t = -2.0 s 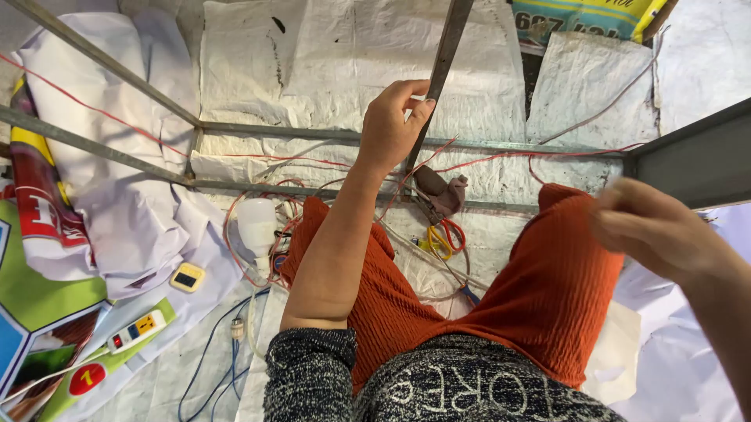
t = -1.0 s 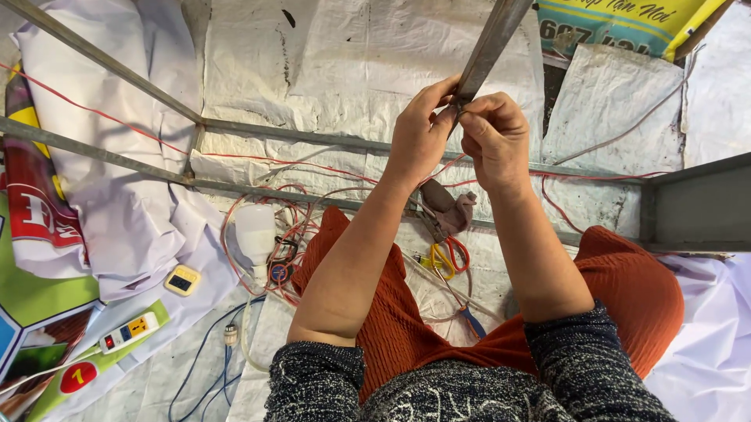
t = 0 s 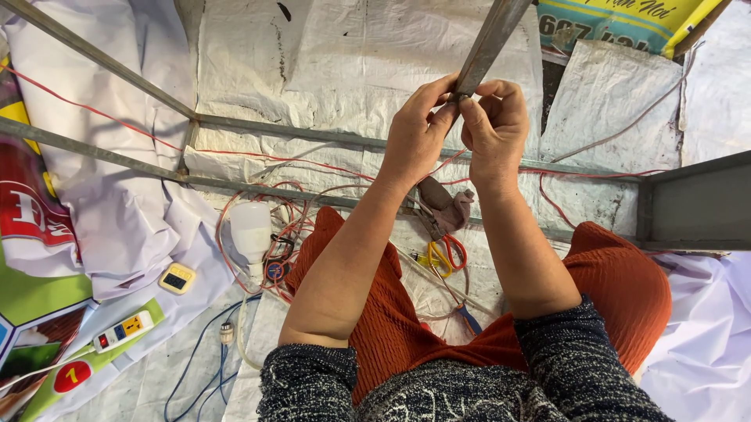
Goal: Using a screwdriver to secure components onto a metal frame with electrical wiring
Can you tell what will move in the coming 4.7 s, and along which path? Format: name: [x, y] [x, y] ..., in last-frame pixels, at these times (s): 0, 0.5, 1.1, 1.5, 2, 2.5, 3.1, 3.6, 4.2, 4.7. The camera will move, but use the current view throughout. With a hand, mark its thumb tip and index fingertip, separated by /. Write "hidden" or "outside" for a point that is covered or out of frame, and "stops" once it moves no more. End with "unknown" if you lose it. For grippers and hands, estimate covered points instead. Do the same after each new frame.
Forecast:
small silver screw: hidden hidden hidden hidden [491, 138] hidden hidden hidden [460, 116] [457, 115]
right hand: [467, 99]/[481, 96] [464, 104]/[480, 96] [483, 149]/[491, 133] [483, 129]/[490, 118] [506, 117]/[494, 111] [481, 141]/[482, 133] [492, 124]/[489, 125] [485, 119]/[480, 107] [467, 112]/[466, 106] [465, 117]/[466, 109]

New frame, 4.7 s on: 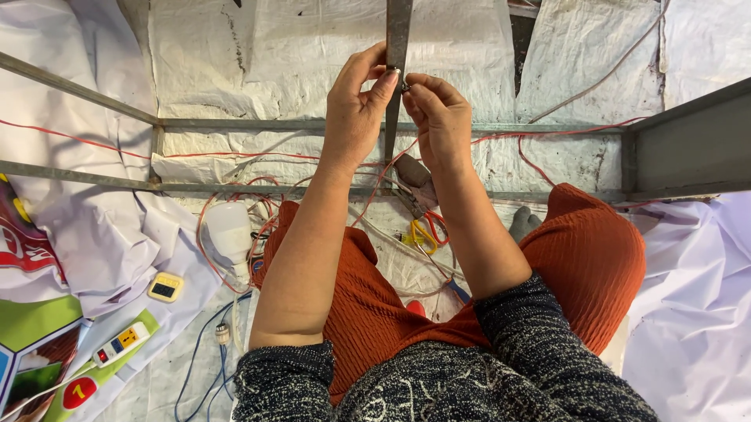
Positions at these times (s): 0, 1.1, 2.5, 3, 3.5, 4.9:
blue and orange screwdriver: [452, 284] [452, 284] [452, 284] [443, 277] [435, 270] [347, 265]
left hand: [394, 74]/[392, 46] [395, 75]/[392, 48] [391, 119]/[394, 111] unknown
right hand: [413, 88]/[413, 78] [410, 77]/[410, 85] [440, 156]/[441, 158] [431, 261]/[438, 258] [428, 260]/[423, 252] [395, 160]/[397, 177]

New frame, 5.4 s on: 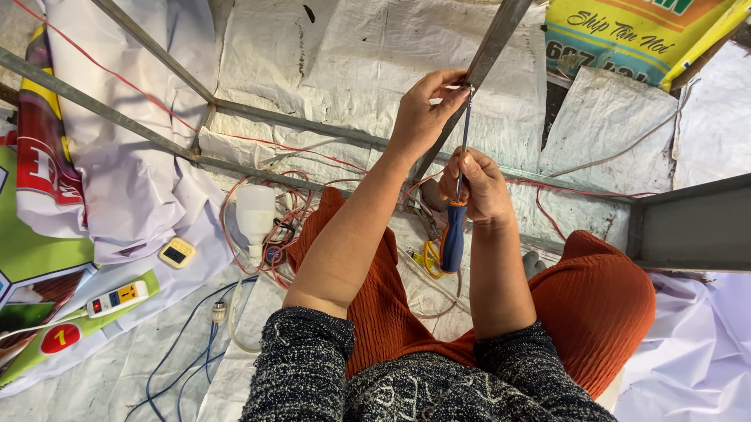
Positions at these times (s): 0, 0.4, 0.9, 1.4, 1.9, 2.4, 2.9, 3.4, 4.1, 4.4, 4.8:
blue and orange screwdriver: [458, 202] [455, 198] [453, 186] [441, 185] [444, 179] [431, 167] [441, 172] [444, 177] [477, 174] [492, 166] [517, 164]
left hand: [466, 91]/[469, 74] [463, 88]/[462, 78] [466, 95]/[471, 103] [469, 99]/[471, 98] [467, 99]/[473, 98] [466, 94]/[474, 101] [467, 97]/[476, 106] [465, 94]/[478, 100] [466, 96]/[479, 102] [468, 94]/[478, 101] [473, 97]/[486, 108]
right hand: [464, 157]/[457, 175] [462, 154]/[454, 174] [463, 149]/[449, 169] [457, 148]/[446, 169] [454, 148]/[443, 172] [461, 150]/[444, 157] [449, 233]/[425, 218] [430, 256]/[422, 241] [440, 252]/[451, 223] [465, 257]/[477, 223] [459, 253]/[515, 209]

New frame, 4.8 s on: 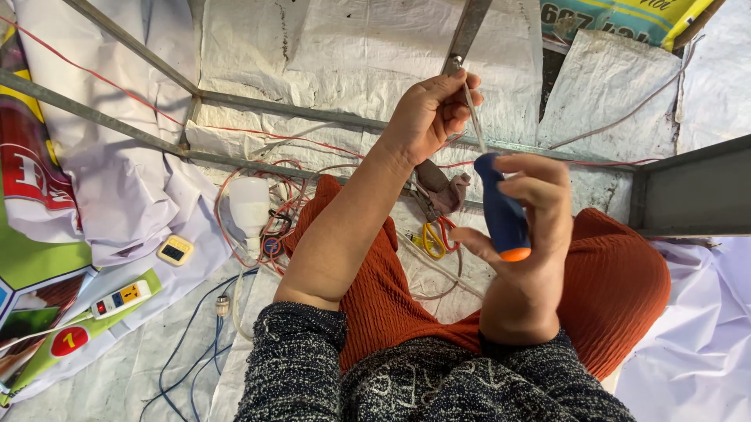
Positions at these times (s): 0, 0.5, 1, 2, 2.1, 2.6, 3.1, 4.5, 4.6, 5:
blue and orange screwdriver: [487, 161] [487, 161] [496, 160] [497, 155] [490, 157] [475, 167] [478, 175] [448, 177] [447, 177] [454, 177]
left hand: [461, 73]/[476, 84] [463, 72]/[474, 87] [470, 82]/[479, 94] [471, 81]/[476, 98] [469, 80]/[478, 95] [465, 85]/[474, 97] [472, 88]/[470, 103] [455, 78]/[468, 91] [456, 80]/[470, 89] [462, 83]/[467, 92]
right hand: [451, 244]/[507, 194] [468, 250]/[498, 199] [500, 250]/[500, 216] [504, 239]/[533, 198] [485, 242]/[527, 198] [442, 226]/[468, 189] [477, 211]/[506, 174] [460, 187]/[420, 180] [459, 186]/[415, 178] [463, 187]/[437, 189]

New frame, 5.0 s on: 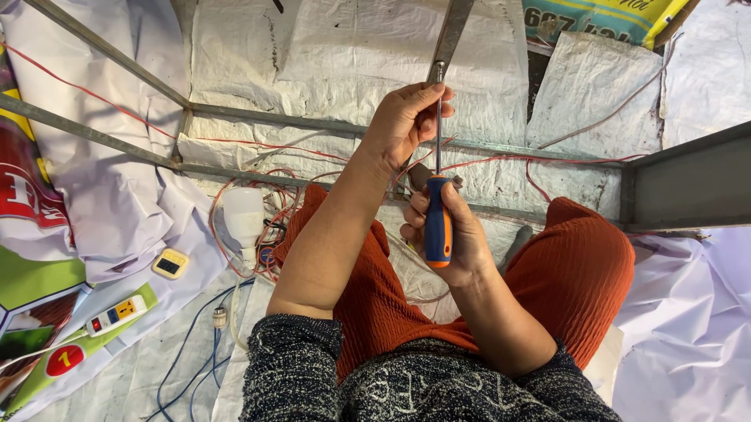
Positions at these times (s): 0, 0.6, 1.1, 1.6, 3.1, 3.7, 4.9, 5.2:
left hand: [442, 85]/[448, 93] [448, 85]/[439, 97] [436, 83]/[452, 91] [441, 87]/[448, 93] [443, 86]/[448, 98] [451, 86]/[437, 102] stops
right hand: [447, 186]/[422, 190] [444, 183]/[411, 180] [448, 184]/[406, 174] [448, 185]/[426, 194] [452, 185]/[436, 196] [459, 178]/[434, 181] [453, 181]/[420, 180] [450, 183]/[408, 174]

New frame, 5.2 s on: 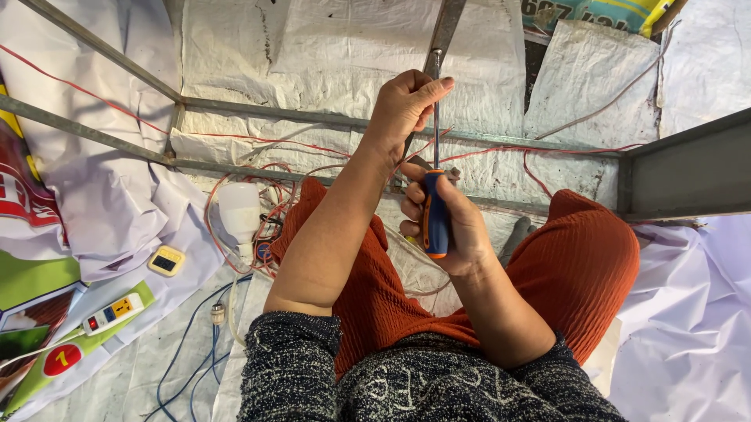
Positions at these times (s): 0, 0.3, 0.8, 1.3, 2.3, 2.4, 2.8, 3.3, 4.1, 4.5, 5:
blue and orange screwdriver: [435, 169] [447, 168] [435, 167] [434, 170] [575, 105] [567, 101] [545, 96] stops
left hand: [452, 82]/[431, 97] [443, 77]/[450, 94] [446, 84]/[435, 96] [426, 66]/[427, 81] [440, 82]/[444, 45] [443, 91]/[446, 57] [450, 84]/[453, 65] stops
right hand: [447, 179]/[405, 169] [461, 176]/[404, 167] [434, 183]/[426, 177] [447, 180]/[406, 169] [583, 129]/[595, 102] [576, 122]/[584, 95] [560, 113]/[563, 87] stops

